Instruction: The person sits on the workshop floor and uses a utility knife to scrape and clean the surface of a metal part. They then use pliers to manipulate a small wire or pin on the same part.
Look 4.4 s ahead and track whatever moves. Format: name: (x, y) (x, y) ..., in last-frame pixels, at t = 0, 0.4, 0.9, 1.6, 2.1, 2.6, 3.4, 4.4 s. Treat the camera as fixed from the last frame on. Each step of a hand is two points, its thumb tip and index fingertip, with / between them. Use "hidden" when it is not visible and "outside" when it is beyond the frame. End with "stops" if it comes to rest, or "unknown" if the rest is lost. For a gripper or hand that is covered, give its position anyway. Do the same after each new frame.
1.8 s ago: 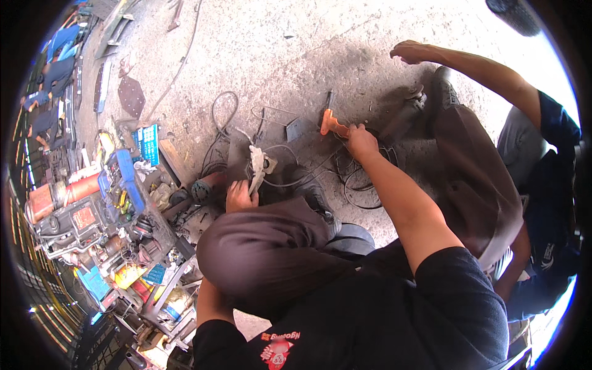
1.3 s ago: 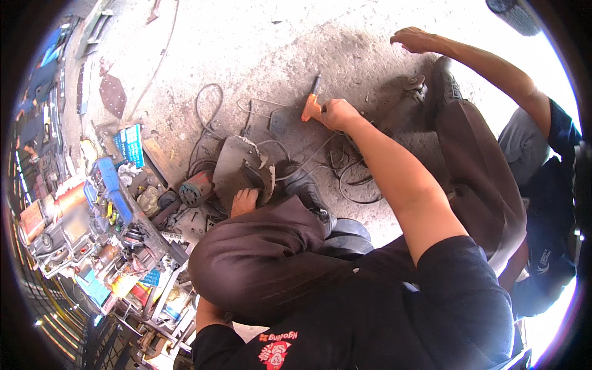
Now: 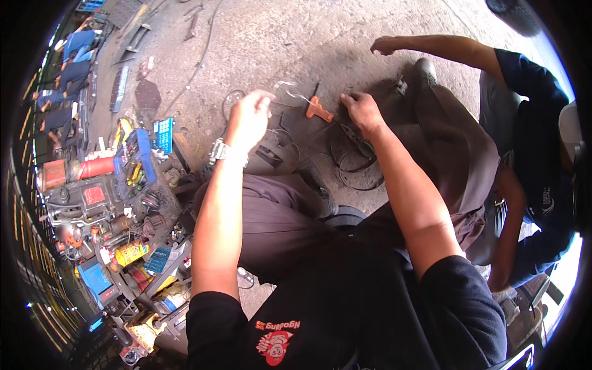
pliers with dark green handles: (355, 139) (355, 139) (355, 139) (356, 128) (357, 119) (339, 101) (325, 116) (327, 113)
thin bent metal wire: (285, 89) (280, 84) (251, 98) (264, 97) (275, 92) (278, 73) (281, 85) (295, 97)
left hand: (265, 99)/(271, 98) (270, 92)/(278, 92) (247, 80)/(254, 74) (260, 75)/(266, 71) (266, 74)/(270, 71) (265, 75)/(267, 71) (284, 82)/(281, 77) (294, 93)/(302, 94)
right hand: (340, 106)/(344, 109) (334, 119)/(339, 115) (364, 159)/(365, 155) (353, 133)/(358, 130) (353, 124)/(361, 116) (339, 91)/(337, 84) (328, 145)/(325, 114) (329, 136)/(331, 115)

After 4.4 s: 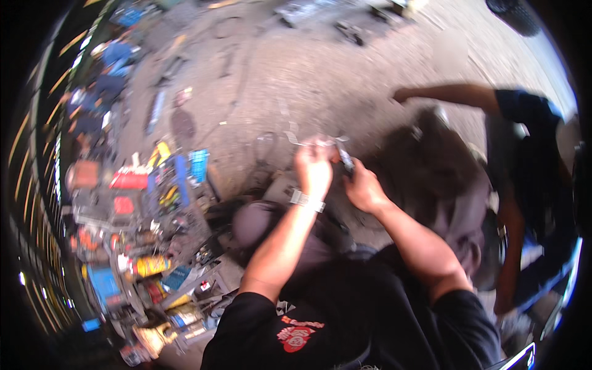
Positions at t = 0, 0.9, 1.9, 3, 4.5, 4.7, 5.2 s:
pliers with dark green handles: (345, 159) (348, 164) (337, 164) (335, 172) (352, 182) (357, 213) (359, 226)
thin bent metal wire: (316, 142) (316, 145) (301, 141) (324, 136) (353, 170) (361, 200) (348, 193)
left hand: (317, 141)/(324, 142) (330, 145)/(335, 156) (325, 142)/(334, 146) (316, 143)/(326, 149) (341, 179)/(341, 182) (351, 201)/(349, 204) (342, 211)/(347, 208)
right hand: (346, 179)/(348, 161) (350, 181)/(352, 164) (353, 184)/(351, 170) (335, 191)/(334, 187) (351, 200)/(353, 193) (351, 218)/(350, 221) (349, 226)/(348, 231)

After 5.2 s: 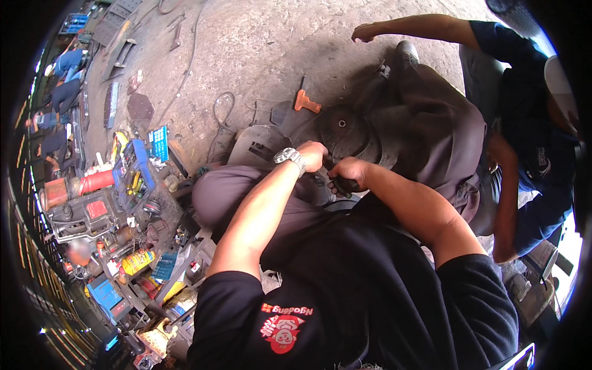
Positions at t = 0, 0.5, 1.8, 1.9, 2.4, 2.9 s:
curved beige plate with rectangular cutout: (258, 148) (258, 148) (244, 141) (240, 134) (256, 86) (262, 91)
pliers with dark green handles: (339, 174) (331, 125) (331, 104) (327, 107) (347, 87) (341, 74)
thin bent metal wire: (320, 139) (305, 133) (311, 122) (309, 123) (310, 110) (311, 92)
left hand: (317, 160)/(323, 156) (305, 130)/(306, 132) (241, 127)/(235, 131) (224, 110)/(226, 111) (190, 93)/(196, 92) (207, 92)/(216, 89)
right hand: (327, 175)/(327, 180) (326, 148)/(332, 138) (318, 122)/(325, 113) (319, 122)/(324, 113) (332, 89)/(336, 76) (320, 94)/(327, 74)

